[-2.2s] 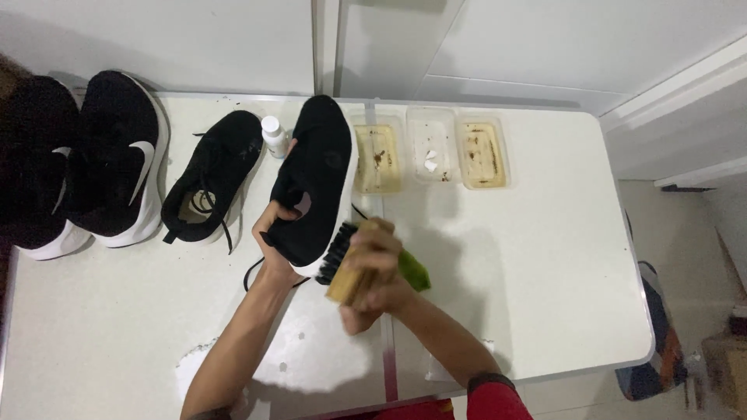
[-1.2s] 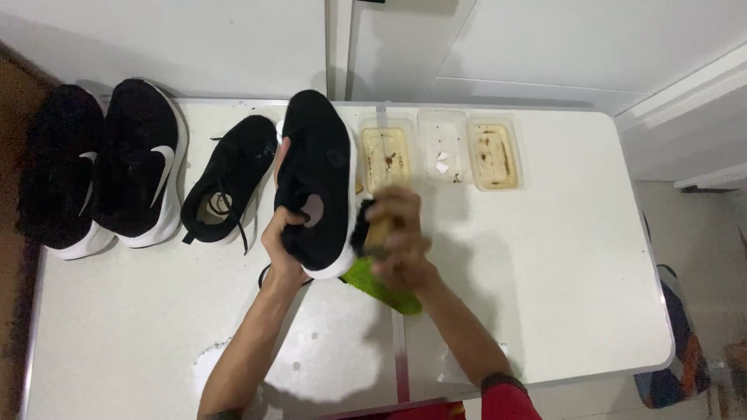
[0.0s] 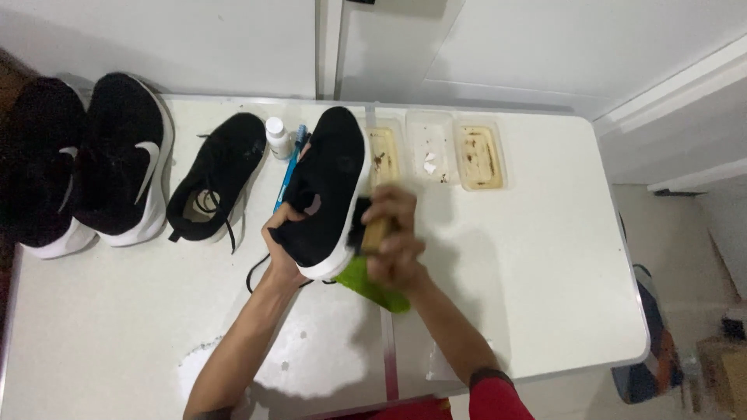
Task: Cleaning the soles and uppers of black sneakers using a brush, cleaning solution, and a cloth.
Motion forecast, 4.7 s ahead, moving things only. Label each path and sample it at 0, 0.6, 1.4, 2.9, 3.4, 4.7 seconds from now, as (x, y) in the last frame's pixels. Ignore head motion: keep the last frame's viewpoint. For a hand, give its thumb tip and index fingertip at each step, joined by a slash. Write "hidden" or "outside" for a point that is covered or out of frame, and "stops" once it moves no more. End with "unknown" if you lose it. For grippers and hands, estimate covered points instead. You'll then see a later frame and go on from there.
wooden brush with black bristles: (370, 230) (380, 192) (344, 258) (363, 228) (390, 192) (376, 221)
left hand: (305, 220)/(313, 222) (299, 221)/(306, 222) (275, 254)/(281, 255) (277, 261)/(281, 263) (265, 249)/(269, 251) (302, 221)/(304, 224)
right hand: (374, 265)/(379, 247) (374, 209)/(391, 202) (312, 293)/(321, 301) (335, 262)/(341, 262) (382, 213)/(375, 185) (376, 269)/(366, 231)

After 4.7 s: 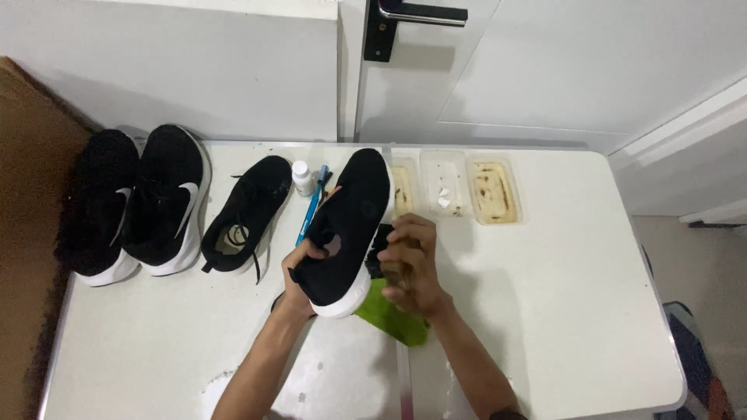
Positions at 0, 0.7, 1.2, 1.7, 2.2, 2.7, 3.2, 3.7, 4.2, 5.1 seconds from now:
black sneaker with white sole: (347, 231) (337, 220) (338, 224) (320, 211) (333, 213) (334, 218) (327, 212) (335, 224) (305, 206) (253, 206)
wooden brush with black bristles: (386, 253) (370, 245) (369, 271) (429, 237) (428, 241) stops
green cloth: (391, 314) (391, 314) (391, 314) (391, 314) (391, 314) (377, 307) (389, 302) (396, 215) (347, 261) (326, 307)
left hand: (320, 253)/(322, 256) (305, 243)/(306, 248) (284, 252)/(285, 257) (293, 257)/(293, 263) (284, 254)/(285, 261) (278, 248)/(278, 256) (274, 248)/(275, 258) (273, 249)/(274, 260) (260, 257)/(262, 268) (272, 232)/(274, 248)
right hand: (387, 299)/(377, 263) (368, 288)/(364, 247) (370, 307)/(370, 272) (422, 253)/(436, 226) (423, 262)/(439, 237) (365, 294)/(368, 255) (372, 284)/(373, 252) (399, 228)/(420, 186) (372, 271)/(348, 245) (373, 321)/(319, 309)

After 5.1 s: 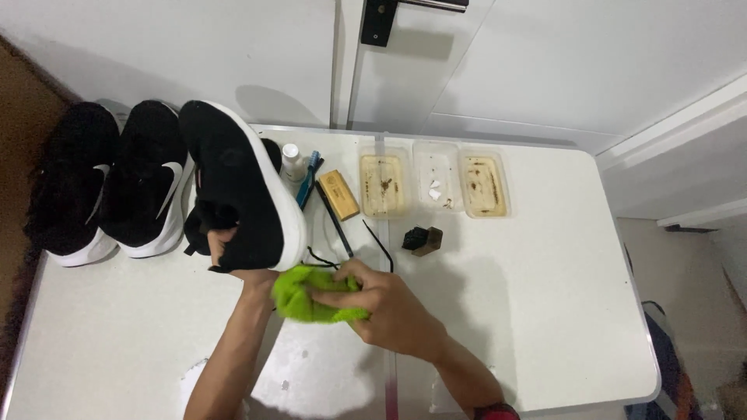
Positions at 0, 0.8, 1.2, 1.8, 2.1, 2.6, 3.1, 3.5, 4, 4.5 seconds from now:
black sneaker with white sole: (243, 189) (271, 184) (280, 184) (300, 190) (296, 188) (302, 189) (307, 191) (311, 195) (321, 213) (326, 198)
wooden brush with black bristles: (423, 240) (425, 241) (413, 238) (400, 195) (383, 196) (400, 206) (408, 213) (425, 199) (436, 205) (412, 225)
green cloth: (315, 295) (360, 311) stops
left hand: (262, 217)/(264, 234) (255, 232)/(272, 243) (254, 239)/(254, 248) (288, 228)/(279, 236) (294, 231)/(285, 237) (304, 227)/(294, 228) (290, 217)/(289, 228) (282, 209)/(290, 215) (282, 215)/(312, 206) (297, 213)/(327, 201)
right hand: (363, 311)/(308, 297) (414, 256)/(422, 230) (409, 259)/(415, 225) (395, 193)/(406, 167) (378, 203)/(384, 176) (418, 193)/(408, 177) (425, 249)/(410, 181) (415, 245)/(421, 171) (451, 239)/(420, 174) (436, 252)/(400, 206)

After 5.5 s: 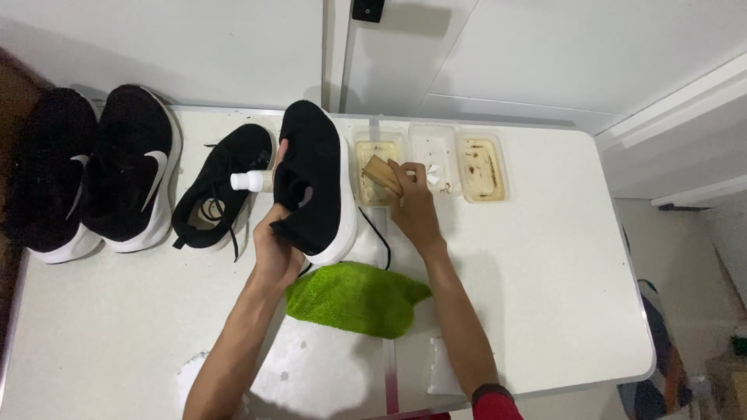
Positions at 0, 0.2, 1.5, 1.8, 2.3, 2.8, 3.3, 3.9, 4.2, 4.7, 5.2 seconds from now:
black sneaker with white sole: (314, 183) (317, 184) (315, 185) (310, 186) (307, 186) (313, 188) (313, 183) (317, 186) (308, 186) (312, 185) (335, 191)
wooden brush with black bristles: (382, 176) (381, 177) (368, 253) (375, 223) (374, 209) (358, 251) (359, 252) (377, 227) (353, 252) (363, 241) (389, 204)
left hand: (292, 221)/(281, 227) (296, 219)/(284, 226) (291, 208)/(295, 212) (290, 206)/(290, 202) (294, 200)/(287, 181) (306, 205)/(291, 171) (306, 203)/(278, 151) (303, 202)/(312, 178) (300, 198)/(310, 183) (288, 177)/(311, 171) (299, 184)/(312, 168)
right hand: (389, 191)/(389, 163) (390, 192)/(390, 164) (361, 269)/(360, 231) (361, 236)/(368, 203) (368, 225)/(361, 222) (333, 290)/(336, 273) (319, 287)/(329, 273) (365, 262)/(360, 235) (328, 295)/(332, 278) (332, 277)/(339, 261) (406, 236)/(382, 211)

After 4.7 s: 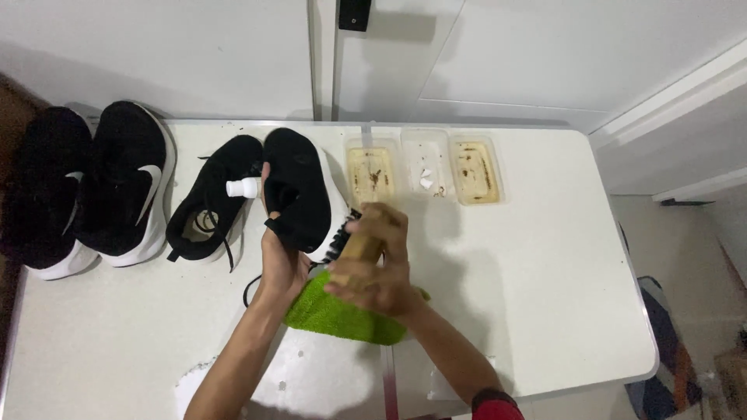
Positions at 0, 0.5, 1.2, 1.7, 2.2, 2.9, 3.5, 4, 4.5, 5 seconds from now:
black sneaker with white sole: (301, 194) (325, 199) (308, 199) (294, 195) (299, 194) (309, 198) (310, 198) (304, 192) stops
wooden brush with black bristles: (354, 247) (378, 211) (365, 234) (338, 257) (331, 268) (368, 234) (368, 229) (354, 244) (383, 180) (382, 184)
left hand: (277, 186)/(300, 180) (288, 193)/(301, 176) (283, 196)/(285, 167) (282, 202)/(276, 163) (290, 206)/(276, 158) (287, 212)/(292, 211) (287, 201)/(298, 196) (285, 188)/(302, 181) (280, 181)/(301, 167) (292, 200)/(305, 190)
right hand: (324, 285)/(329, 269) (396, 242)/(373, 217) (347, 271)/(352, 254) (316, 294)/(317, 275) (313, 297)/(307, 292) (353, 274)/(355, 252) (367, 260)/(356, 243) (337, 284)/(326, 274) (383, 185)/(388, 155) (377, 190)/(375, 164)

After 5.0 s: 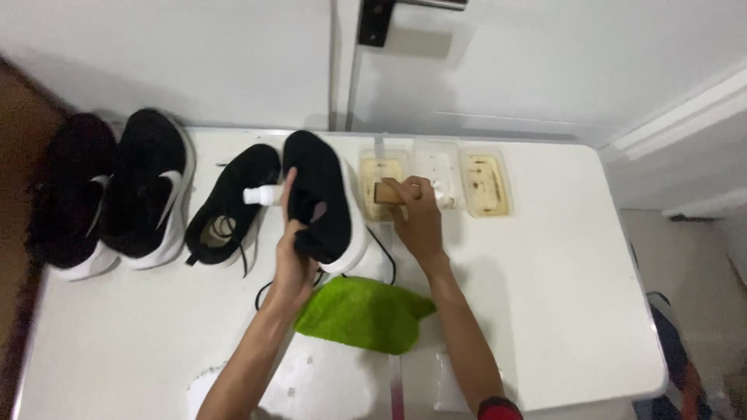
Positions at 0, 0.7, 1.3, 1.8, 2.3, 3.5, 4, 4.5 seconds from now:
wooden brush with black bristles: (391, 192) (388, 189) (388, 190) (396, 191) (367, 253) (366, 245) (348, 257) (355, 254)
left hand: (307, 208)/(319, 198) (285, 199)/(304, 191) (285, 194)/(309, 189) (277, 193)/(294, 172) (276, 185)/(308, 176) (280, 189)/(305, 176) (284, 188)/(307, 174) (290, 194)/(310, 177)
right hand: (386, 198)/(385, 173) (383, 196)/(386, 172) (380, 199)/(382, 176) (399, 203)/(408, 173) (362, 288)/(361, 246) (361, 286)/(362, 249) (344, 289)/(344, 263) (341, 297)/(345, 276)

